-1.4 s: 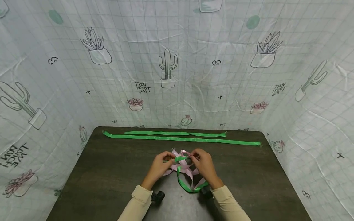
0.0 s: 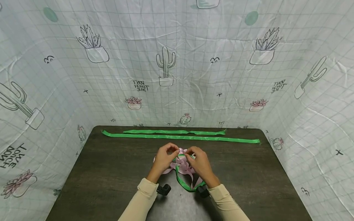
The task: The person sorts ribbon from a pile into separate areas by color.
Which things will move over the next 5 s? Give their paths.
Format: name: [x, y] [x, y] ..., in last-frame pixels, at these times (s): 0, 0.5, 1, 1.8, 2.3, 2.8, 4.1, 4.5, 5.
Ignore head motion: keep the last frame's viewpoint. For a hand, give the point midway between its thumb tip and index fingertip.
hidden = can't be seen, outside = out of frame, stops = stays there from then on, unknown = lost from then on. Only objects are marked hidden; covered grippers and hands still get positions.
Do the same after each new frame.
short pink ribbon: [182, 151] [181, 151] [182, 150] [182, 147] [179, 144] [174, 142] stops
left hand: [186, 149] [184, 150] [181, 150] [169, 146] [157, 143] [143, 140] [120, 142] [119, 142] [128, 138]
right hand: [191, 154] [190, 152] [195, 149] [208, 145] [216, 142] [221, 143] [238, 140] stops

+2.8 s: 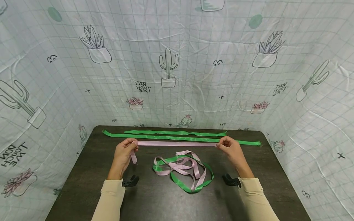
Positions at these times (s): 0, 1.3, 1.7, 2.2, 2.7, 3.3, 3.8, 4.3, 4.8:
short pink ribbon: [176, 144] [175, 145] [175, 145] [176, 145] [179, 146] [179, 149] stops
left hand: [144, 141] [122, 143] [121, 143] [129, 139] [137, 139] [137, 144] stops
right hand: [223, 145] [240, 142] [240, 143] [238, 144] [233, 144] [234, 150] [235, 153] stops

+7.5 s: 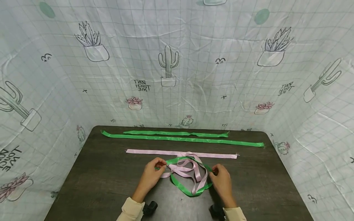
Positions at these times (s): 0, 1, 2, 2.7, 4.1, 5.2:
green ribbon: [189, 193] [197, 152] [199, 150] [198, 152] [191, 151] [180, 148]
left hand: [172, 164] [187, 157] [192, 155] [181, 151] [170, 153] [127, 147]
right hand: [218, 171] [211, 153] [213, 152] [214, 150] [221, 148] [243, 147]

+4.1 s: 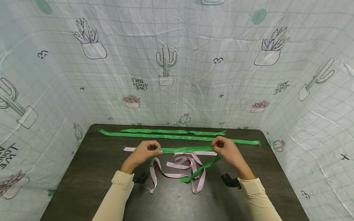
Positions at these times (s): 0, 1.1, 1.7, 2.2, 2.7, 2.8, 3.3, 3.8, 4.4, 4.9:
green ribbon: [188, 149] [178, 146] [174, 146] [171, 146] [172, 145] [172, 145] [173, 145] [174, 143] stops
left hand: [167, 151] [125, 146] [109, 144] [102, 145] [103, 144] [104, 144] [112, 140] [120, 136] [124, 132] [125, 133]
right hand: [218, 146] [240, 145] [249, 146] [252, 145] [255, 143] [255, 143] [247, 142] [239, 140] stops

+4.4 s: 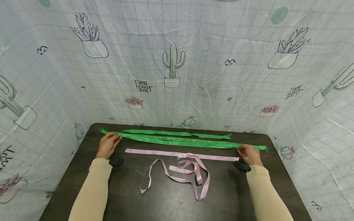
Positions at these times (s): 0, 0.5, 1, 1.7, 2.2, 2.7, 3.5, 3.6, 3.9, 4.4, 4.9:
left hand: [126, 133] [127, 134] [127, 135] [127, 134] [118, 137] [121, 148] [147, 166] [151, 168] [157, 170] [161, 172] [168, 171]
right hand: [244, 144] [244, 146] [245, 146] [249, 147] [254, 151] [252, 158] [236, 171] [235, 172] [231, 174] [226, 174] [221, 174]

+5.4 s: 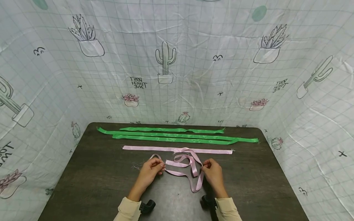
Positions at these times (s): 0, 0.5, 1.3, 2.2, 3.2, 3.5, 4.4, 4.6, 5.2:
long frayed pink ribbon: [202, 173] [201, 170] [200, 155] [193, 151] [192, 149] [191, 149] [186, 145] [186, 144] [185, 143]
left hand: [171, 164] [174, 163] [179, 161] [195, 153] [193, 149] [188, 148] [165, 143] [160, 142] [143, 140]
right hand: [210, 166] [209, 166] [210, 158] [203, 150] [202, 147] [206, 150] [213, 147] [215, 146] [223, 142]

